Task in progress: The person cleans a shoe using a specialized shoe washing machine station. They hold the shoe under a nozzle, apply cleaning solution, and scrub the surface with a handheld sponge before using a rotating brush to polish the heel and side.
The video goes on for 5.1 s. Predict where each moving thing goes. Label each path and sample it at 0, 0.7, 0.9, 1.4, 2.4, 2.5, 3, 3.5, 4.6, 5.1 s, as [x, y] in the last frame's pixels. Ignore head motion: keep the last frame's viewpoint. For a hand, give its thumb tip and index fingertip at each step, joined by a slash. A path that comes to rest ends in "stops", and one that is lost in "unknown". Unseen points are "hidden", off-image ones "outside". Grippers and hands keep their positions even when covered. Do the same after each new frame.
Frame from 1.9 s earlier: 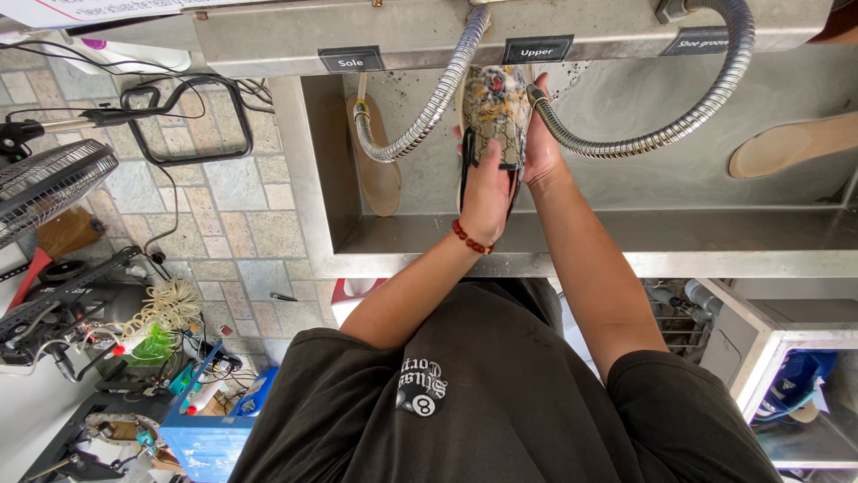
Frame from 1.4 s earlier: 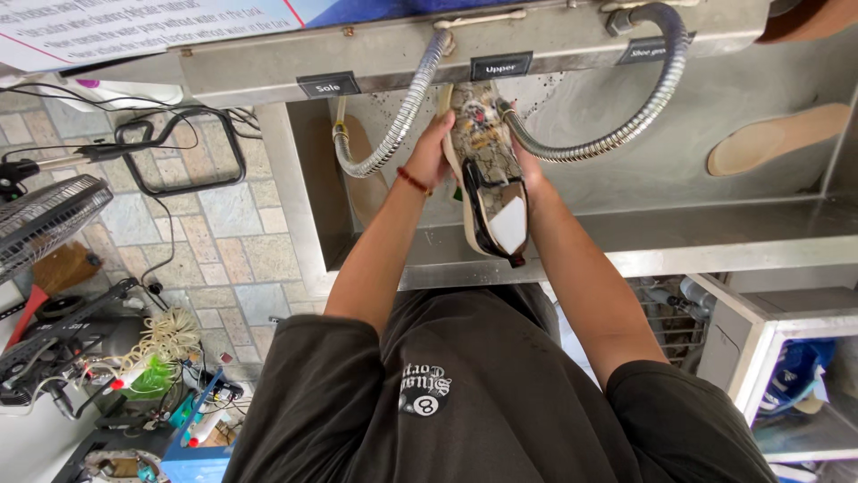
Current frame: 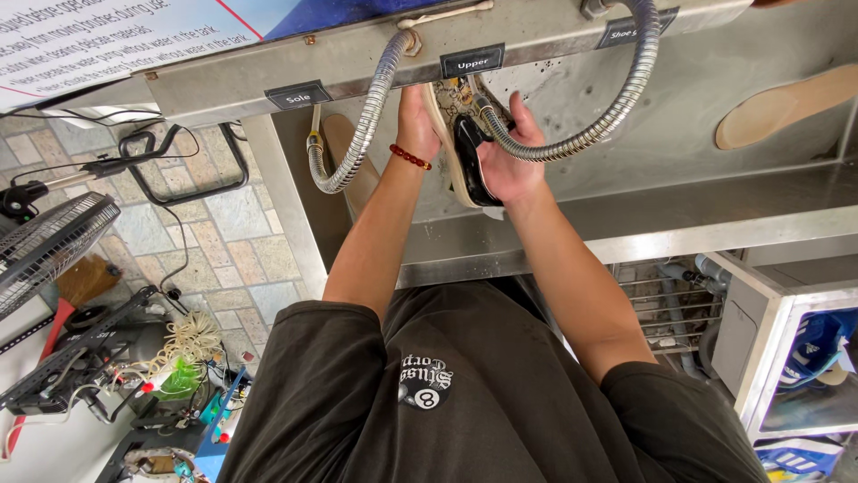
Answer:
patterned slip-on shoe with black heel and white tag: [460, 137] [446, 121] [450, 126] [458, 122] [452, 104] [454, 105] [453, 119] [457, 126] [449, 102] [449, 108]
left hand: [413, 74]/[442, 63] [421, 97]/[433, 96] [424, 97]/[431, 96] [440, 99]/[439, 91] [434, 97]/[445, 108] [436, 94]/[446, 116] [446, 84]/[440, 75] [457, 106]/[436, 81] [471, 98]/[428, 80] [462, 125]/[414, 93]
right hand: [512, 98]/[471, 98] [515, 47]/[479, 29] [521, 50]/[489, 30] [534, 61]/[500, 45] [463, 96]/[466, 65] [470, 93]/[473, 66] [477, 89]/[474, 66] [464, 102]/[465, 78] [485, 79]/[483, 64] [469, 113]/[474, 89]

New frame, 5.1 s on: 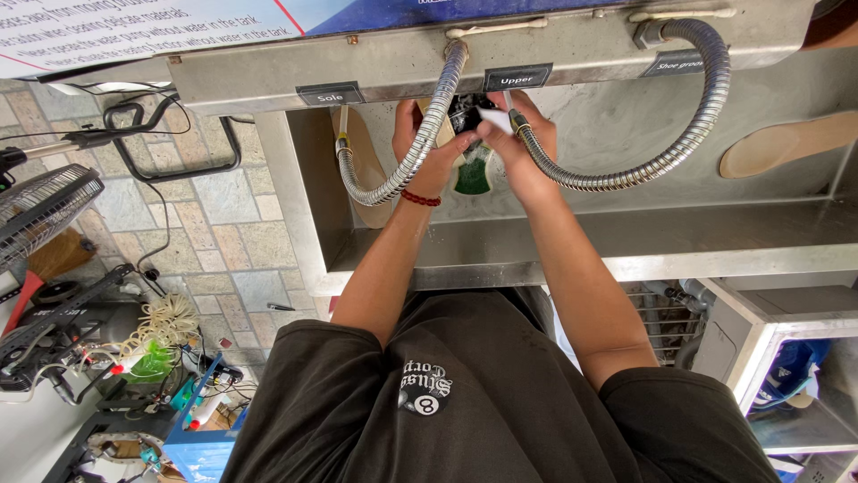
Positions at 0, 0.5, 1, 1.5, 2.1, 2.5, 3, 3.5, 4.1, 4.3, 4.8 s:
patterned slip-on shoe with black heel and white tag: [464, 114] [479, 117] [474, 129] [460, 109] [456, 106] [464, 126] [472, 125] [469, 118] [475, 128] [472, 144] [488, 146]
left hand: [475, 133]/[428, 95] [474, 104]/[455, 82] [478, 109]/[458, 86] [466, 130]/[437, 78] [478, 135]/[437, 82] [439, 109]/[470, 121] [460, 107]/[463, 97] [461, 89]/[468, 85] [444, 118]/[454, 94] [457, 77]/[473, 76] [455, 61]/[478, 62]
right hand: [485, 123]/[491, 98] [450, 127]/[483, 82] [501, 118]/[496, 86] [493, 82]/[484, 80] [496, 97]/[494, 87] [479, 165]/[478, 151] [487, 173]/[502, 145] [471, 111]/[477, 95] [483, 142]/[481, 143] [466, 186]/[477, 188] [460, 242]/[478, 227]

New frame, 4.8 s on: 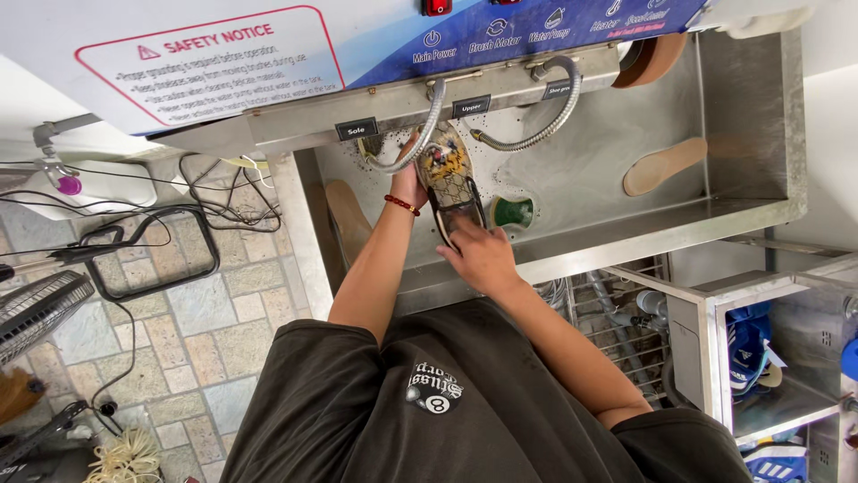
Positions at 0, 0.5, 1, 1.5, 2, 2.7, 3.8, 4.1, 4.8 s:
patterned slip-on shoe with black heel and white tag: [449, 181] [452, 160] [418, 147] [420, 156] [440, 152] [445, 167] [416, 153] [409, 150] [442, 162]
left hand: [414, 133]/[430, 133] [414, 127]/[427, 123] [409, 150]/[427, 143] [408, 151]/[431, 145] [420, 173]/[437, 170] [402, 136]/[415, 131] [385, 132]/[397, 126] [389, 131]/[397, 127] [406, 145]/[420, 142]
right hand: [442, 248]/[453, 234] [490, 157]/[456, 147] [459, 100]/[439, 92] [466, 108]/[442, 93] [472, 123]/[450, 114] [487, 144]/[448, 133] [462, 100]/[428, 83] [458, 97]/[425, 82] [488, 147]/[449, 132]

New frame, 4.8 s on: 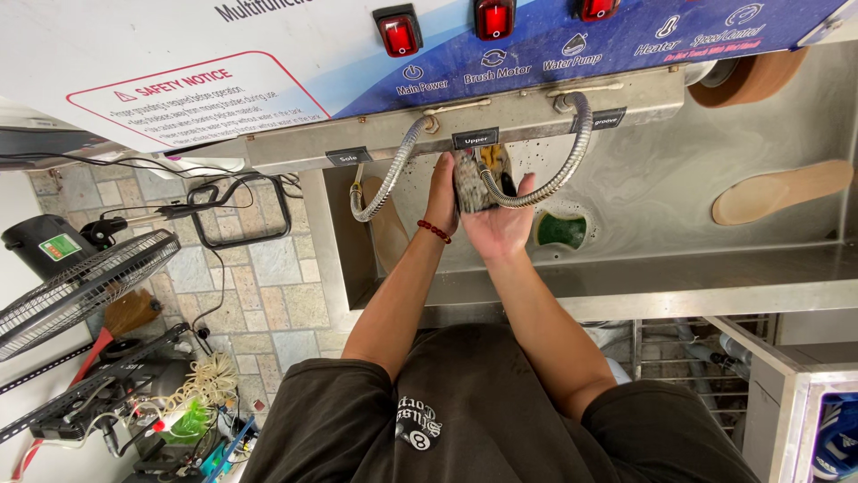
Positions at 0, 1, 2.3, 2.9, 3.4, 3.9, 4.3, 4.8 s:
patterned slip-on shoe with black heel and white tag: [481, 181] [478, 192] [454, 184] [466, 168] [452, 183] [462, 194] [461, 205] [468, 170]
left hand: [447, 155]/[465, 150] [451, 141]/[463, 137] [449, 163]/[477, 166] [448, 175]/[486, 186] [454, 169]/[484, 173] [443, 182]/[473, 183] [452, 210]/[447, 188] [452, 163]/[454, 141]
right hand: [534, 175]/[489, 154] [512, 193]/[485, 176] [512, 123]/[481, 105] [458, 164]/[447, 152] [453, 237]/[446, 215] [486, 206]/[504, 163] [484, 204]/[483, 169] [499, 135]/[491, 142]

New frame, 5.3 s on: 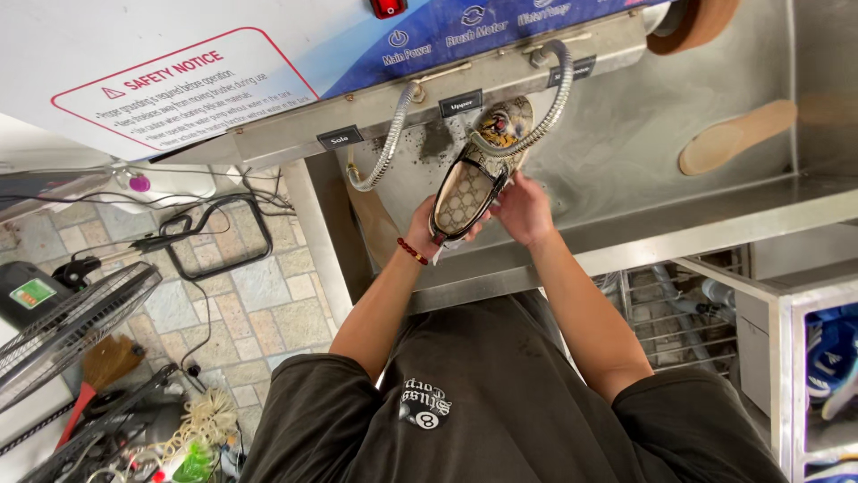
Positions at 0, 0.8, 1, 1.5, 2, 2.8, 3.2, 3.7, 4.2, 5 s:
patterned slip-on shoe with black heel and white tag: [480, 170] [683, 151] [759, 148] outside outside outside outside outside outside outside
left hand: [443, 190]/[477, 195] [496, 200]/[501, 195] [503, 202]/[501, 190] [761, 161]/[783, 109] outside [517, 248]/[512, 239] [537, 237]/[534, 227] [518, 244]/[519, 236] [637, 180]/[647, 156] outside
right hand: [516, 177]/[496, 166] [691, 163]/[682, 135] [822, 137]/[783, 106] outside outside outside outside unknown

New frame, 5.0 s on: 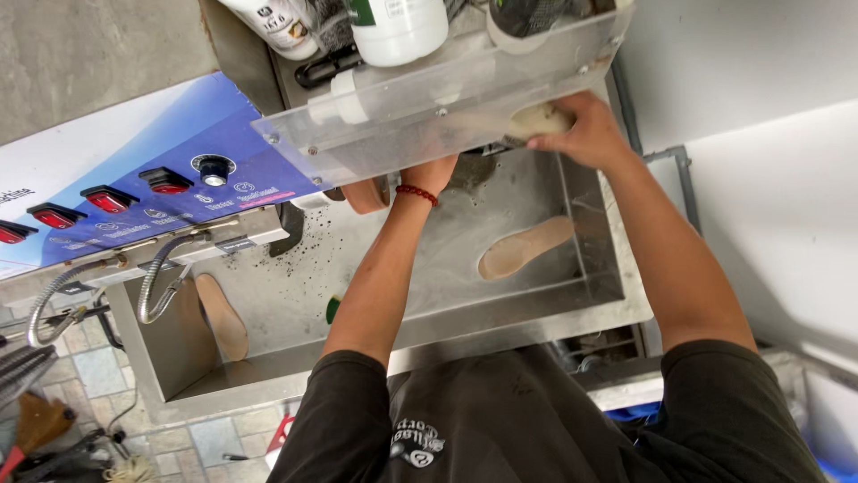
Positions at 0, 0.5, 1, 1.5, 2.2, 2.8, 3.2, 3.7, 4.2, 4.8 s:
patterned slip-on shoe with black heel and white tag: [503, 127] [481, 129] [473, 131] [451, 141] [490, 132] [504, 123] [464, 138] [475, 144] [474, 142] [516, 106]
left hand: [464, 133]/[456, 128] [476, 136]/[445, 118] [465, 188]/[427, 158] [416, 303]/[413, 284] [481, 154]/[436, 123] [512, 140]/[482, 105] [465, 147]/[431, 127] [426, 300]/[418, 276] [371, 329]/[363, 313] [348, 336]/[343, 324]
right hand: [530, 143]/[540, 100] [519, 152]/[509, 106] [517, 157]/[507, 104] [505, 159]/[504, 99] [500, 143]/[498, 139] [536, 146]/[524, 104] [501, 152]/[507, 127] [523, 170]/[508, 95] [521, 166]/[511, 93] [539, 136]/[539, 74]

